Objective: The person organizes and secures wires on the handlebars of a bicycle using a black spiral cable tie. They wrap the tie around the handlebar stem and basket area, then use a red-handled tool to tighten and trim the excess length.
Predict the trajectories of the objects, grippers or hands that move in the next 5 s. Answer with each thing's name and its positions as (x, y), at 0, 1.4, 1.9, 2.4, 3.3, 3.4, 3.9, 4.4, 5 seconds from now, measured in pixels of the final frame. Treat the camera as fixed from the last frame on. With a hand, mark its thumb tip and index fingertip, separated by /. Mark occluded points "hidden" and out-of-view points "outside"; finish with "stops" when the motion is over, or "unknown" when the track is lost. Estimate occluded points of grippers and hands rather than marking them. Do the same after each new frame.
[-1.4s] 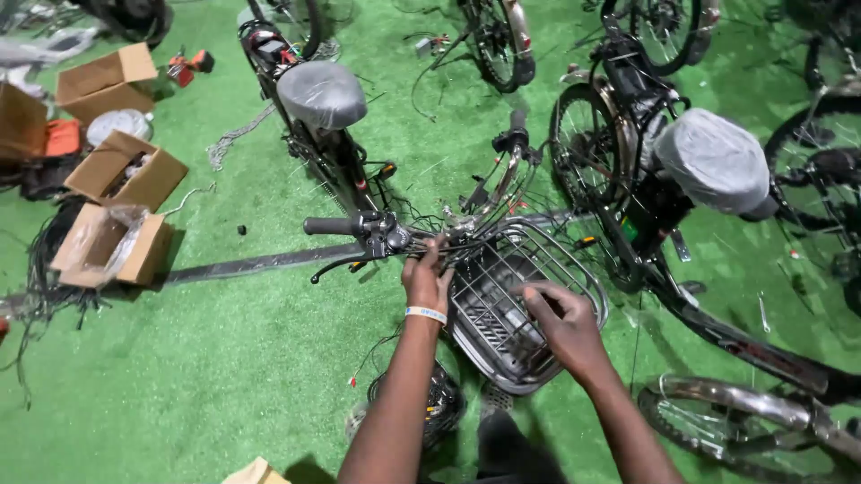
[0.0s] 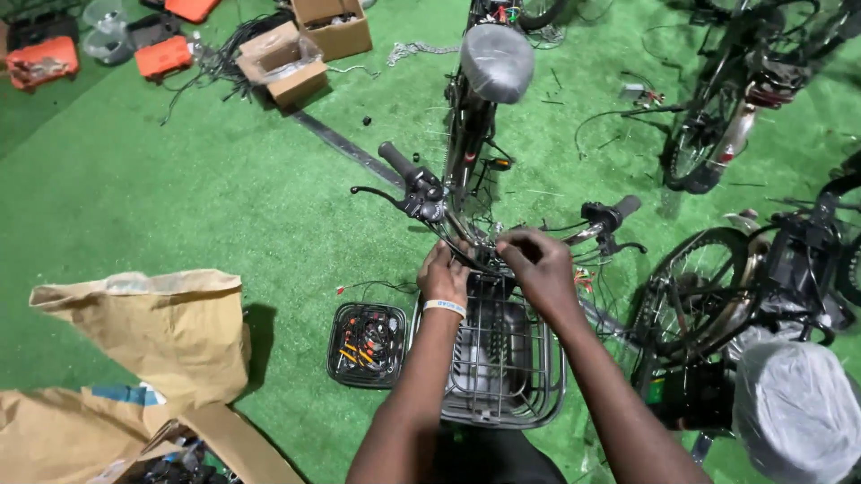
black spiral cable wrap: (487, 255) (451, 236) (454, 241) (459, 240) (460, 245) (461, 246) (454, 252) stops
right hand: (499, 248)/(496, 239) (446, 247)/(456, 244) (451, 238)/(449, 232) (454, 240)/(457, 231) (468, 245)/(461, 240) (466, 246)/(458, 242) (448, 266)/(453, 259) (444, 266)/(463, 260) (456, 249)/(469, 268)

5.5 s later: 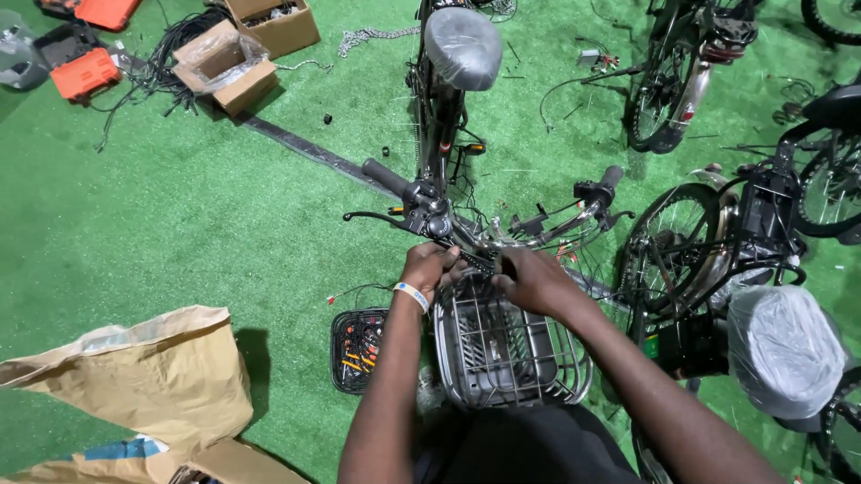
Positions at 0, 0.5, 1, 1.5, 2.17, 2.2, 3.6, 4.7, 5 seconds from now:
black spiral cable wrap: (478, 262) (465, 247) (461, 248) (465, 257) (474, 266) stops
left hand: (456, 249)/(455, 250) (457, 252)/(455, 250) (456, 250)/(451, 248) (457, 253)/(460, 264) (467, 261)/(471, 259) (466, 260)/(471, 260) (464, 265)/(461, 259) (471, 267)/(462, 256) (471, 268)/(464, 261)
right hand: (498, 288)/(506, 281) (466, 260)/(478, 259) (466, 252)/(460, 244) (487, 259)/(471, 262) (473, 279)/(479, 270) (470, 280)/(478, 271) (481, 251)/(476, 245) (478, 256)/(473, 248) (492, 262)/(471, 253)

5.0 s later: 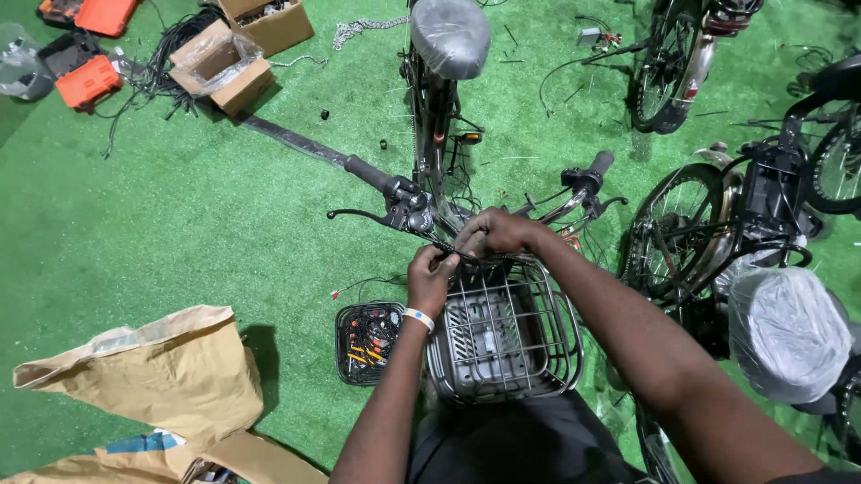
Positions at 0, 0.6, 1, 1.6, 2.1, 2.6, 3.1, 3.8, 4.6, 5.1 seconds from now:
left hand: (457, 260)/(450, 254) (456, 264)/(456, 263) (455, 271)/(454, 259) (459, 254)/(454, 249) (453, 257)/(445, 251) (444, 256)/(443, 246) (449, 275)/(466, 275) (457, 255)/(448, 248) (466, 281)/(476, 279) (464, 257)/(452, 246)
right hand: (476, 254)/(455, 246) (465, 247)/(464, 252) (472, 254)/(482, 252) (470, 250)/(469, 242) (462, 250)/(454, 243) (461, 250)/(460, 242) (474, 250)/(482, 253) (463, 248)/(465, 241) (463, 261)/(465, 269) (468, 248)/(465, 237)

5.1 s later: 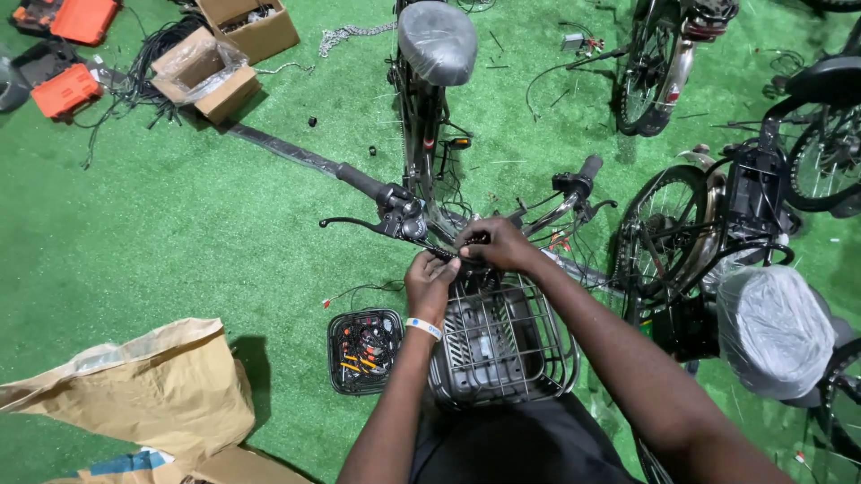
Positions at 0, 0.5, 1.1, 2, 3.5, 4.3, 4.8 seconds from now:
left hand: (459, 261)/(446, 250) (458, 268)/(451, 263) (462, 289)/(449, 278) (456, 271)/(461, 272) (457, 288)/(460, 280) (470, 272)/(459, 249) (460, 275)/(454, 267)
right hand: (463, 252)/(460, 241) (476, 263)/(476, 257) (469, 261)/(467, 259) (474, 256)/(486, 263) (467, 252)/(470, 259) (469, 254)/(467, 247) (473, 255)/(474, 254)

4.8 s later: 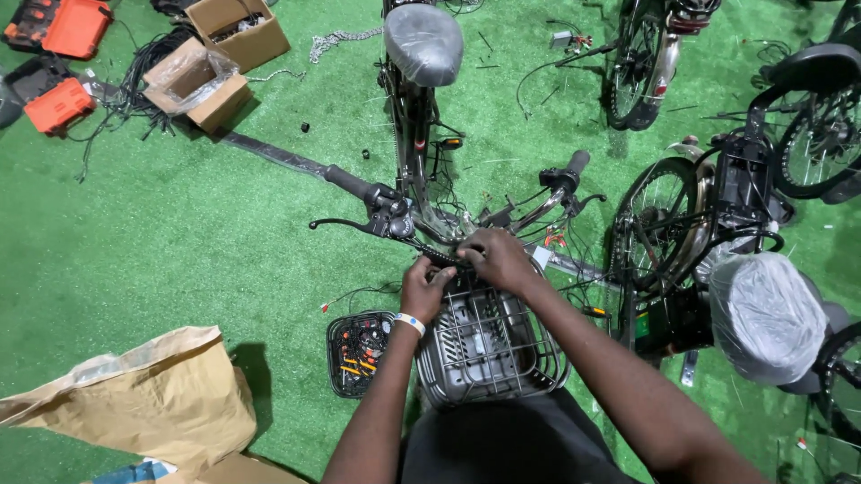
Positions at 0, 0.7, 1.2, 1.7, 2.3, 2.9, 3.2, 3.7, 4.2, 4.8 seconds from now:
black spiral cable wrap: (444, 258) (448, 260) (440, 256) (443, 258) (464, 269) (444, 259) stops
left hand: (449, 273)/(443, 266) (456, 273)/(445, 258) (451, 274)/(449, 259) (441, 276)/(441, 264) (484, 315)/(487, 311) (457, 278)/(458, 260) (457, 275)/(456, 262) (447, 277)/(449, 269) (458, 273)/(455, 251) (457, 281)/(445, 261)
right hand: (460, 253)/(461, 251) (466, 253)/(466, 253) (458, 250)/(458, 250) (458, 255)/(460, 263) (472, 264)/(468, 269) (460, 270)/(456, 265) (464, 273)/(464, 268) (443, 292)/(450, 300) (462, 287)/(465, 286) (469, 261)/(466, 254)

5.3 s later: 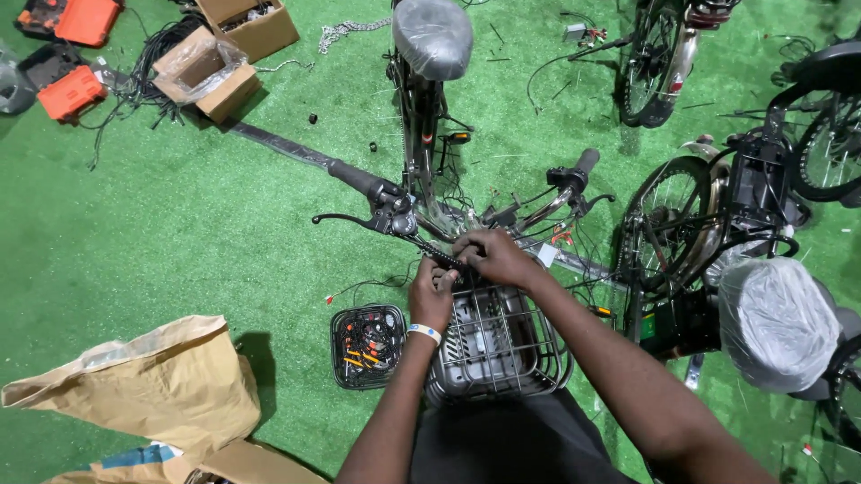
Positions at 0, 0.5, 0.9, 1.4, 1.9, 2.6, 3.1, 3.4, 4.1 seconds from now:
left hand: (452, 275)/(443, 272) (469, 321)/(479, 318) (468, 273)/(459, 260) (463, 273)/(455, 257) (461, 288)/(464, 285) (465, 274)/(457, 256) (457, 270)/(457, 259) (456, 283)/(460, 281) (471, 273)/(457, 258)
right hand: (464, 260)/(455, 254) (468, 271)/(462, 269) (470, 248)/(463, 242) (461, 257)/(464, 252) (469, 274)/(471, 277) (471, 248)/(471, 241) (470, 252)/(474, 255) (474, 268)/(478, 273) (480, 254)/(479, 250)

